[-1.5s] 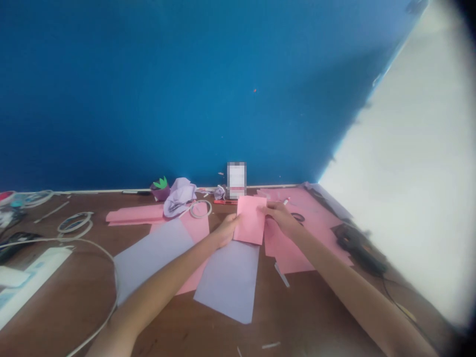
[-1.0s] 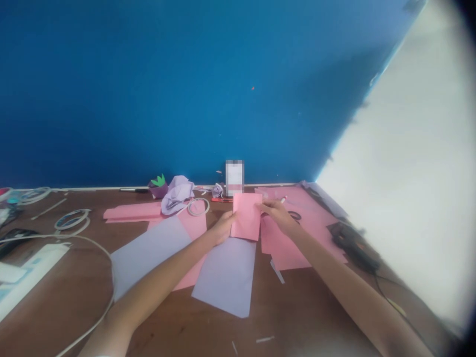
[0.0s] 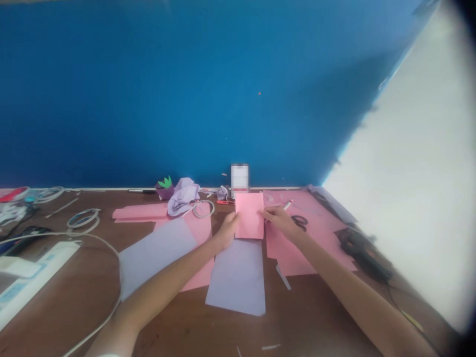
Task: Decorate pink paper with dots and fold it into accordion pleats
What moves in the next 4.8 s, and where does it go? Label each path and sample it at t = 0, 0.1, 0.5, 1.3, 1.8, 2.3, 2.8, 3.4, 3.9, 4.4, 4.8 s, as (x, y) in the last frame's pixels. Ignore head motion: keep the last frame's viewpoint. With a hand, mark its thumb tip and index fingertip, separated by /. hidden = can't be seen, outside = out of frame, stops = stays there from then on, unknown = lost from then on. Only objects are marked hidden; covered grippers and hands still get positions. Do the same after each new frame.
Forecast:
small folded pink paper: (249, 215) (251, 214) (253, 210) (256, 200) (253, 200) (247, 212) (250, 216) (251, 210) (249, 218) stops
lavender paper sheet: (237, 275) (237, 275) (237, 275) (237, 275) (237, 275) (237, 275) (237, 275) (237, 266) stops
left hand: (243, 214)/(246, 213) (244, 214)/(248, 214) (245, 214)/(250, 214) (244, 212)/(250, 216) (237, 207)/(248, 210) (242, 211)/(245, 209) (244, 214)/(247, 211) (245, 218)/(245, 206) (239, 221)/(245, 215) (244, 222)/(249, 216) (244, 224)/(247, 208)
right hand: (260, 211)/(272, 220) (261, 209)/(272, 219) (260, 211)/(271, 220) (259, 211)/(261, 219) (258, 216)/(262, 224) (257, 231)/(257, 228) (260, 213)/(267, 220) (264, 207)/(266, 209) (276, 219)/(262, 214) (266, 214)/(265, 218) (264, 215)/(267, 218)

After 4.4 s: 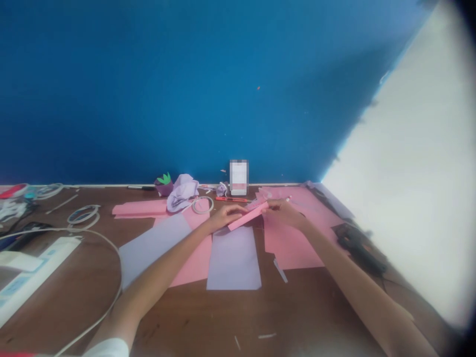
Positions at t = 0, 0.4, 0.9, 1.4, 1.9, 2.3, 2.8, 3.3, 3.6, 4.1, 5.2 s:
small folded pink paper: (248, 215) (247, 216) (246, 221) (247, 224) (248, 225) (249, 225) (250, 227) (248, 226) (246, 226) (247, 220) (255, 210)
left hand: (243, 217)/(247, 211) (242, 219)/(245, 204) (253, 226)/(256, 222) (258, 223)/(260, 227) (262, 231)/(262, 231) (262, 227)/(265, 235) (261, 227)/(267, 236) (258, 226)/(264, 233) (256, 222)/(263, 231) (254, 221)/(261, 227) (249, 215)/(242, 224)

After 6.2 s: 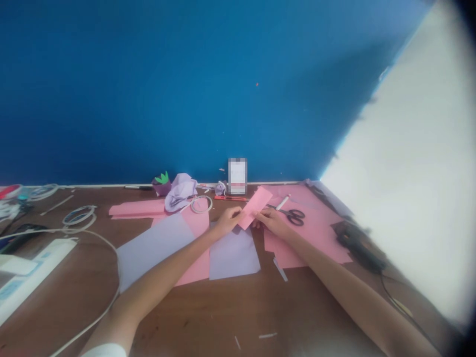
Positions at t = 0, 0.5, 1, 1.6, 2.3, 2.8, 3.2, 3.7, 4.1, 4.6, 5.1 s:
left hand: (245, 212)/(240, 219) (245, 212)/(238, 219) (248, 216)/(242, 223) (248, 215)/(241, 222) (252, 222)/(250, 220) (251, 222)/(250, 216) (251, 228)/(252, 223) (250, 227)/(252, 218) (250, 226)/(252, 222) (252, 223)/(254, 221) (250, 227)/(253, 221)
right hand: (254, 213)/(254, 225) (250, 222)/(253, 228) (249, 227)/(251, 229) (249, 227)/(247, 224) (249, 227)/(247, 229) (253, 216)/(253, 226) (251, 217)/(252, 226) (254, 214)/(257, 221) (256, 213)/(260, 224) (257, 210)/(258, 225) (258, 209)/(261, 221)

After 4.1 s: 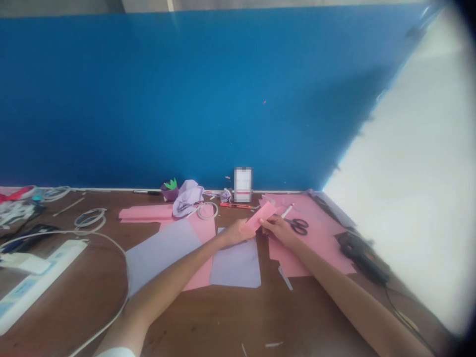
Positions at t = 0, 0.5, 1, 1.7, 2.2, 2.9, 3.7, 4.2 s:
left hand: (256, 233)/(257, 229) (258, 230)/(260, 228) (256, 234)/(258, 228) (252, 230)/(254, 220) (246, 226)/(250, 219) (248, 225)/(248, 216) (252, 221)/(249, 220) (252, 222)/(250, 223)
right hand: (262, 220)/(265, 231) (263, 217)/(264, 232) (264, 216)/(266, 228) (263, 216)/(264, 232) (269, 212)/(270, 223) (272, 214)/(266, 211) (264, 209)/(262, 210) (263, 209)/(261, 211)

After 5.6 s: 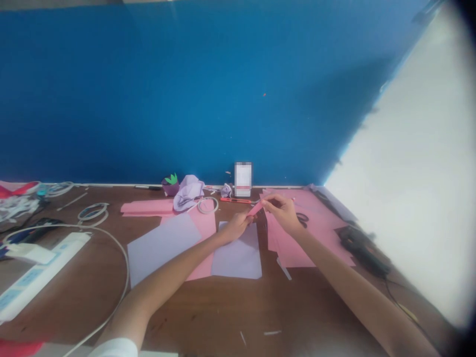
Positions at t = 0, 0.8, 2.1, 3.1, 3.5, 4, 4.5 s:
left hand: (253, 215)/(256, 219) (254, 216)/(254, 222) (254, 217)/(253, 225) (256, 217)/(256, 225) (256, 216)/(260, 225) (256, 223)/(258, 229) (258, 225)/(259, 228)
right hand: (264, 201)/(264, 203) (257, 210)/(256, 216) (257, 210)/(257, 218) (256, 214)/(258, 221) (258, 214)/(259, 222) (256, 215)/(258, 223) (259, 212)/(263, 224)

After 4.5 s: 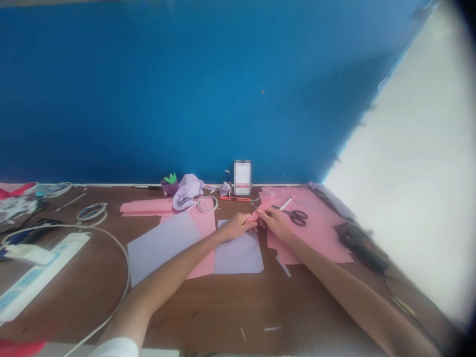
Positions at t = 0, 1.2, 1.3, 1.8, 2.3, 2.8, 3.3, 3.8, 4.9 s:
left hand: (257, 224)/(258, 227) (255, 218)/(256, 222) (255, 218)/(256, 220) (253, 218)/(255, 220) (252, 224)/(254, 227) (252, 222)/(259, 222) (251, 219)/(251, 215) (250, 216)/(248, 214) (248, 217)/(244, 221)
right hand: (258, 211)/(261, 223) (265, 205)/(265, 220) (264, 206)/(265, 221) (270, 203)/(266, 218) (274, 201)/(270, 216) (273, 201)/(270, 217) (265, 205)/(264, 207) (268, 208)/(266, 203) (261, 210)/(263, 211)

